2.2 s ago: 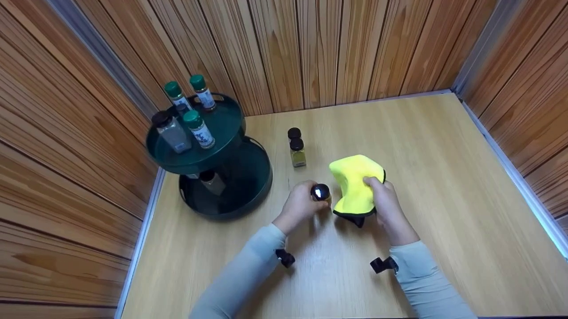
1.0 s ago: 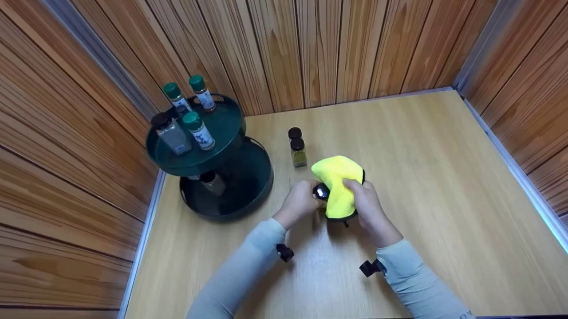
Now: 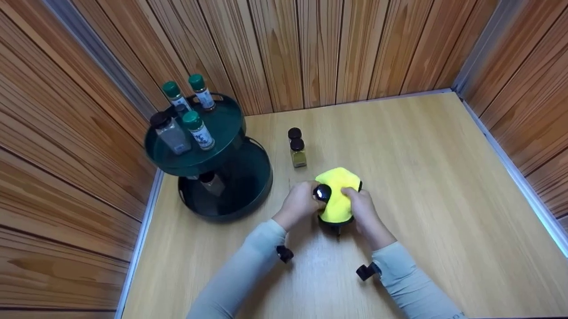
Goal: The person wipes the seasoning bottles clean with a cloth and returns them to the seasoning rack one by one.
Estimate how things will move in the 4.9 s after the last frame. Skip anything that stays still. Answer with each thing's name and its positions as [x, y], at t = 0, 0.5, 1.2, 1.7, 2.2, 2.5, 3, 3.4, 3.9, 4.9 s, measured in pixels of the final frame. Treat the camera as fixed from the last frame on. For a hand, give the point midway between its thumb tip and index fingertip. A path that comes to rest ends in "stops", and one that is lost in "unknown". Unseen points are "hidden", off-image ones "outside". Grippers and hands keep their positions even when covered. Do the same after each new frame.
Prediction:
yellow cloth with black trim: [338, 195] [337, 197] [339, 196] [338, 199] [351, 196] [354, 194] [353, 193] [348, 193] [339, 201] [340, 191]
right hand: [347, 190] [345, 191] [348, 191] [348, 195] [361, 190] [364, 190] [363, 191] [358, 191] [347, 198] [349, 189]

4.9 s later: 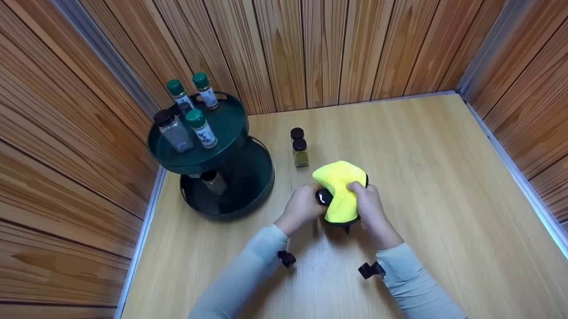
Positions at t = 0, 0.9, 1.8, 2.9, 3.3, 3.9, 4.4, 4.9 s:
yellow cloth with black trim: [342, 191] [340, 203] [342, 195] [349, 193] [341, 195] [339, 197] [340, 201] [336, 195]
black-capped bottle of orange-brown spice: [323, 200] [323, 201] [323, 200] [321, 199] [316, 187] [319, 186] [312, 187] [314, 186]
left hand: [329, 203] [328, 204] [328, 204] [329, 201] [325, 184] [325, 182] [319, 185] [319, 181]

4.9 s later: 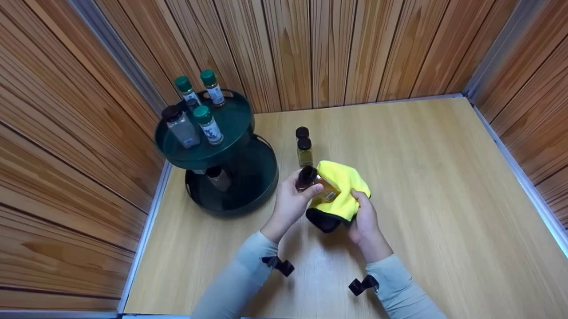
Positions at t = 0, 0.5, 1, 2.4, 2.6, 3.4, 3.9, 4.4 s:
yellow cloth with black trim: [340, 195] [342, 201] [339, 200] [348, 203] stops
black-capped bottle of orange-brown spice: [318, 184] [313, 183] [320, 185] [259, 167] [253, 165] [245, 163] stops
left hand: [323, 180] [320, 181] [326, 181] [265, 163] [258, 161] [253, 160] [253, 164] [254, 165]
right hand: [351, 189] [358, 194] [353, 192] [358, 200] stops

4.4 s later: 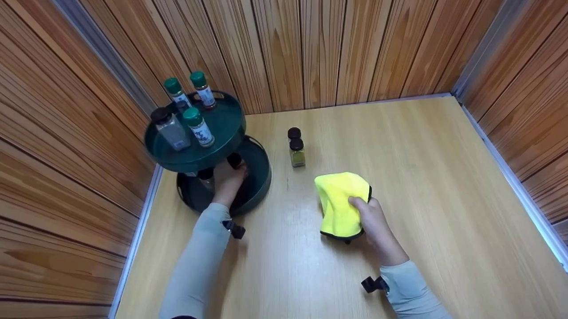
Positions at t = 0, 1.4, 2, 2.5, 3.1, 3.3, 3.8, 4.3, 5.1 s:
yellow cloth with black trim: [342, 205] [342, 202] [344, 201] [345, 201] [346, 199] [349, 197] [358, 190] [353, 189] [323, 185]
black-capped bottle of yellow-green spice: [297, 152] [297, 152] [297, 152] [297, 151] [296, 151] [300, 157] [315, 186] [323, 201] [314, 202]
left hand: [246, 166] [286, 142] [301, 148] [303, 151] [304, 152] [308, 157] [322, 186] [330, 202] [325, 200]
right hand: [353, 201] [354, 199] [355, 198] [356, 199] [357, 197] [361, 194] [365, 188] [360, 187] [326, 196]

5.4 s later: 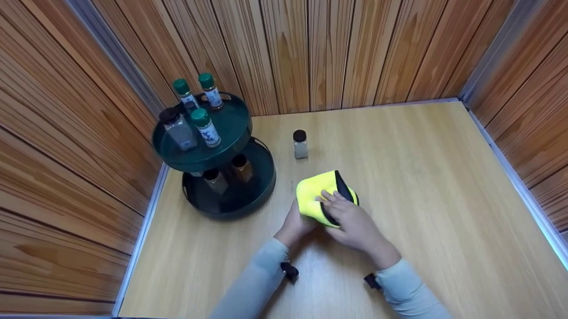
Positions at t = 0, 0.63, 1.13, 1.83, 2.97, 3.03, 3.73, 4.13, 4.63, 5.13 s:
yellow cloth with black trim: [323, 196] [322, 192] [329, 194] [329, 197] [348, 196] [346, 200] [345, 203] [349, 197] [356, 196] [358, 194]
right hand: [328, 211] [328, 204] [338, 200] [342, 210] [358, 198] [355, 201] [353, 201] [356, 196] [365, 195] [369, 193]

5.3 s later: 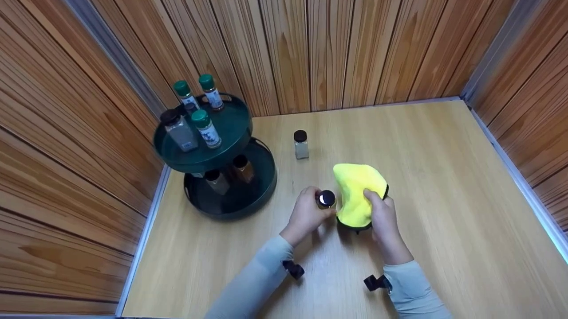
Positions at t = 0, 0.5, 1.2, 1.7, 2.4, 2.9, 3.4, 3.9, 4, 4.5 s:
yellow cloth with black trim: [359, 194] [351, 193] [345, 194] [341, 201] [343, 198] [340, 199] [341, 200] [346, 199] [348, 198] [355, 193]
right hand: [368, 194] [359, 194] [354, 195] [351, 199] [353, 196] [350, 197] [351, 197] [356, 196] [357, 196] [365, 193]

